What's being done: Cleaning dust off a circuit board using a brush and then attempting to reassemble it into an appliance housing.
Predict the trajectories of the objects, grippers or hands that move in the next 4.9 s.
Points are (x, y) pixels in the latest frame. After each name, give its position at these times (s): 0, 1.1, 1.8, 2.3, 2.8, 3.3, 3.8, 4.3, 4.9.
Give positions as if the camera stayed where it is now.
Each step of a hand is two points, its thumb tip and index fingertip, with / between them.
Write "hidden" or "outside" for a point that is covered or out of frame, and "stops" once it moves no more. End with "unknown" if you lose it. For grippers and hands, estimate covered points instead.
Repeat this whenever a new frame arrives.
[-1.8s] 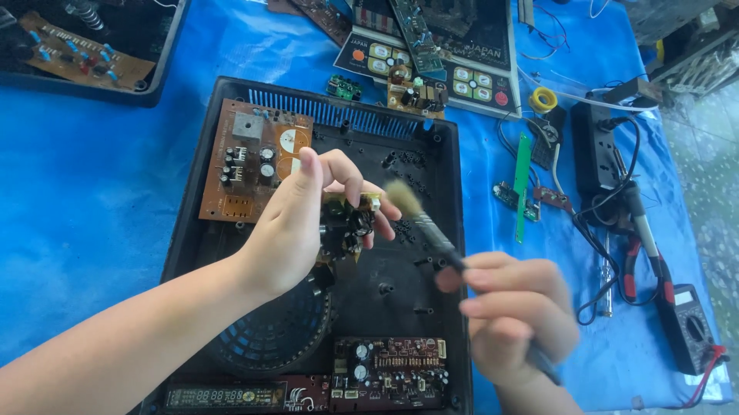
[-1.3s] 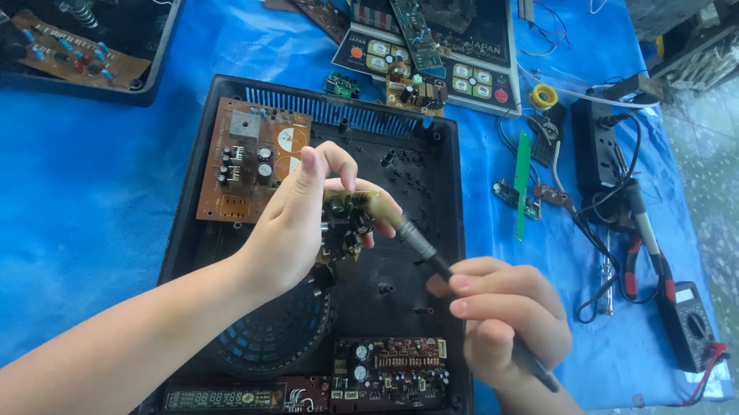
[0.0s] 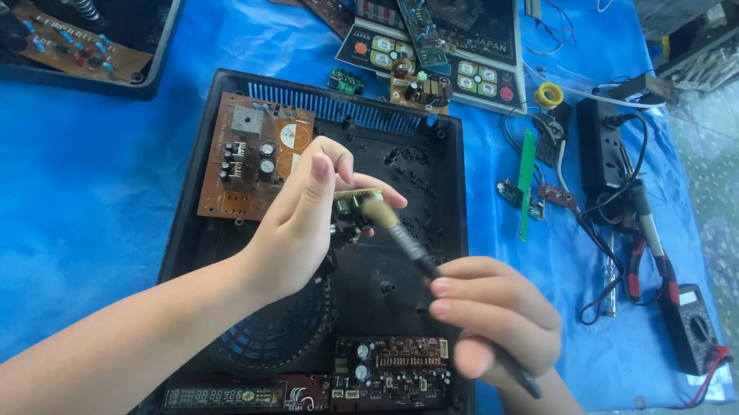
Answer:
black-handled paintbrush: (439, 280) (448, 280) (462, 271) (449, 278) (451, 280) (467, 281) (452, 288) (451, 282) (435, 280)
right hand: (467, 367)/(438, 310) (498, 347)/(452, 315) (490, 320)/(461, 309) (472, 331)/(444, 304) (493, 342)/(451, 312) (529, 354)/(468, 316) (512, 355)/(462, 315) (499, 349)/(453, 312) (472, 348)/(432, 313)

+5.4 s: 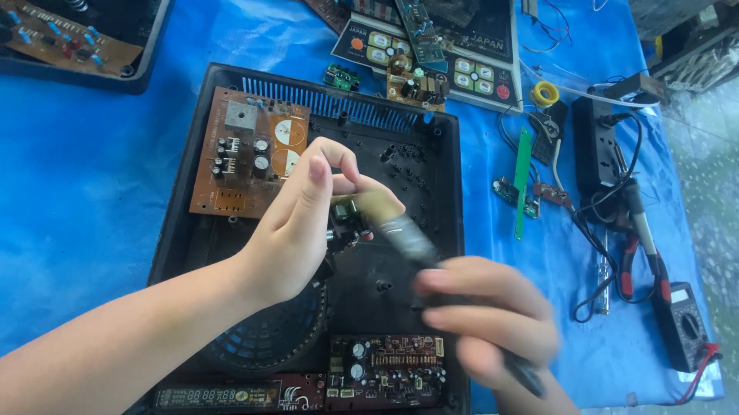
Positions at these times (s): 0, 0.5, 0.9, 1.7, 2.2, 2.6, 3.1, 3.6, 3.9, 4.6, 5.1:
black-handled paintbrush: (439, 277) (455, 276) (448, 284) (423, 292) (412, 305) (401, 308) (404, 309) (459, 311) (474, 302) (464, 296) (507, 292)
small yellow circuit board with audio jacks and green underside: (345, 227) (346, 227) (349, 227) (344, 232) (342, 221) (338, 208) (341, 204) (347, 228) (331, 212) (411, 228) (400, 245)
left hand: (316, 162)/(353, 186) (319, 163)/(353, 185) (323, 163)/(357, 185) (314, 157)/(364, 181) (328, 145)/(353, 156) (328, 147)/(348, 150) (330, 153)/(356, 162) (336, 160)/(358, 174) (303, 131)/(323, 139) (353, 166)/(379, 131) (407, 261)/(429, 170)
right hand: (472, 357)/(430, 322) (502, 335)/(447, 306) (503, 336)/(445, 306) (483, 379)/(423, 335) (455, 393)/(406, 341) (433, 388)/(398, 341) (415, 389)/(395, 346) (512, 388)/(452, 325) (552, 378)/(473, 315) (418, 255)/(443, 228) (433, 298)/(460, 209)

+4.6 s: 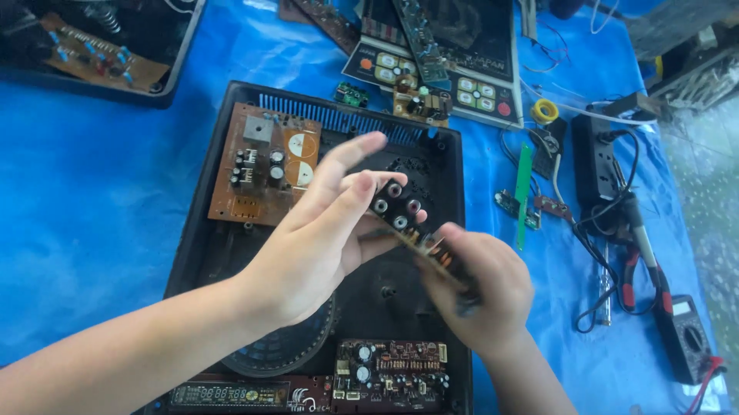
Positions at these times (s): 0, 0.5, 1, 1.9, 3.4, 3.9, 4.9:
black-handled paintbrush: (468, 302) (508, 298) (545, 320) (447, 296) (432, 193) (414, 186) (392, 214)
small yellow circuit board with audio jacks and green underside: (418, 236) (409, 251) (390, 266) (360, 241) (366, 181) (359, 185) (356, 199)
left hand: (367, 178)/(389, 147) (415, 262)/(435, 183) (396, 207)/(423, 214) (345, 178)/(387, 187) (153, 7)/(244, 34) (245, 140)/(260, 117) (292, 223)/(294, 162)
right hand: (424, 263)/(448, 237) (438, 302)/(464, 219) (556, 329)/(599, 335) (465, 367)/(442, 350) (392, 192)/(375, 192) (378, 194)/(362, 166) (388, 219)/(370, 210)

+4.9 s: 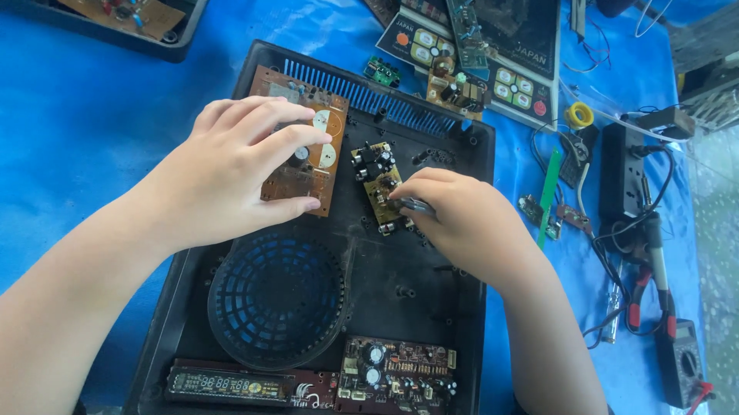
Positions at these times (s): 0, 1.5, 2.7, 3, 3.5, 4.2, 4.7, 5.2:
black-handled paintbrush: (418, 207) (382, 222) (379, 222) stops
small yellow circuit board with audio jacks and green underside: (381, 187) (350, 179) stops
left hand: (312, 207)/(323, 139) (300, 184)/(316, 151) (288, 168)/(316, 158) (289, 169)/(316, 160) (291, 170)/(317, 159) (291, 168)/(315, 161) (291, 168)/(315, 158) (291, 167)/(313, 155)
right hand: (414, 212)/(394, 201) (390, 213)/(355, 184) (369, 216)/(350, 190) (390, 218)/(356, 192) (376, 214)/(354, 188) (372, 212)/(352, 186) (379, 216)/(355, 185) (371, 212)/(352, 187)

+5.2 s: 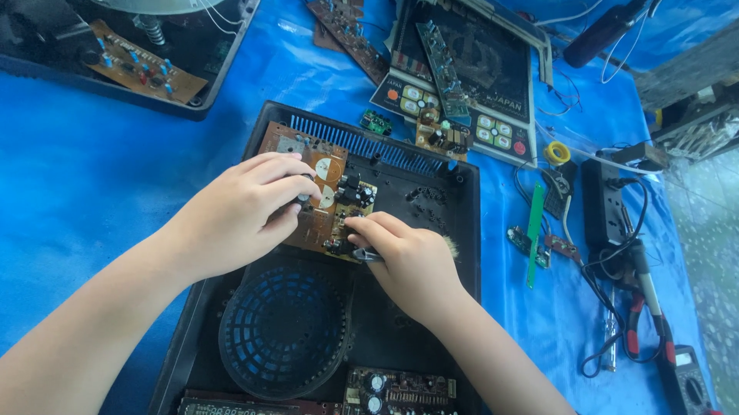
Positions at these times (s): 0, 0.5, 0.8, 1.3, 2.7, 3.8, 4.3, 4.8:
black-handled paintbrush: (372, 255) (371, 254) (371, 254) (368, 256) (372, 256) (565, 235) (550, 235) (547, 235)
small yellow circuit board with audio jacks and green underside: (352, 218) (353, 216) (353, 216) (352, 217) (365, 216) (389, 210) stops
long narrow green circuit board: (535, 234) (535, 234) (535, 234) (535, 234) (535, 234) (539, 215) (525, 225) (524, 222)
left hand: (296, 208)/(315, 197) (283, 202)/(321, 190) (288, 201)/(314, 184) (291, 199)/(315, 185) (292, 200)/(317, 176) (274, 171)/(300, 144) (275, 168)/(297, 143) (277, 170)/(294, 146)
right hand: (368, 246)/(350, 224) (377, 246)/(355, 221) (379, 251)/(352, 219) (358, 245)/(349, 220) (377, 251)/(364, 214) (553, 229)/(546, 240) (528, 228)/(535, 222) (522, 226)/(529, 229)

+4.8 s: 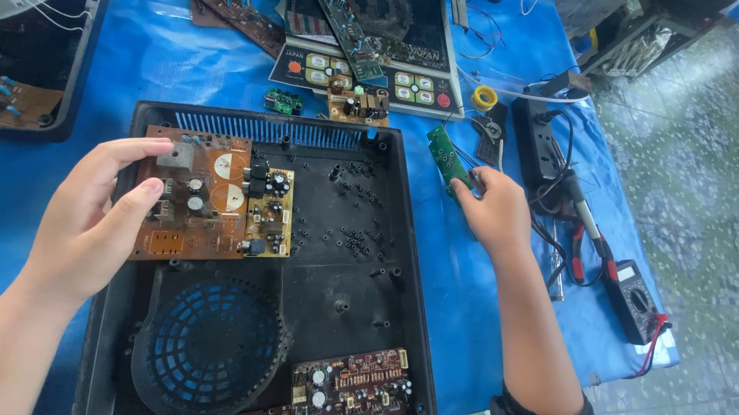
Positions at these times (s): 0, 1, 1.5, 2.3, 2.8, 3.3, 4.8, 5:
black-handled paintbrush: (478, 184) (419, 162) (409, 104) (415, 294) (424, 247) (340, 279) (328, 319) (395, 266)
small brown power board with green transformer: (358, 104) (358, 104) (362, 104) (316, 252) (283, 231) (279, 217) (266, 222) (265, 221)
left hand: (152, 180)/(171, 148) (153, 180)/(171, 152) (155, 179)/(172, 152) (207, 254)/(257, 171) (258, 193)/(305, 184) (259, 205)/(283, 165) (246, 212)/(260, 192) (243, 213)/(259, 190)
right hand: (452, 180)/(462, 182) (416, 157)/(409, 130) (376, 105)/(386, 102) (352, 302)/(361, 256) (488, 238)/(424, 216) (416, 284)/(367, 286) (404, 360)/(358, 353) (462, 312)/(425, 304)

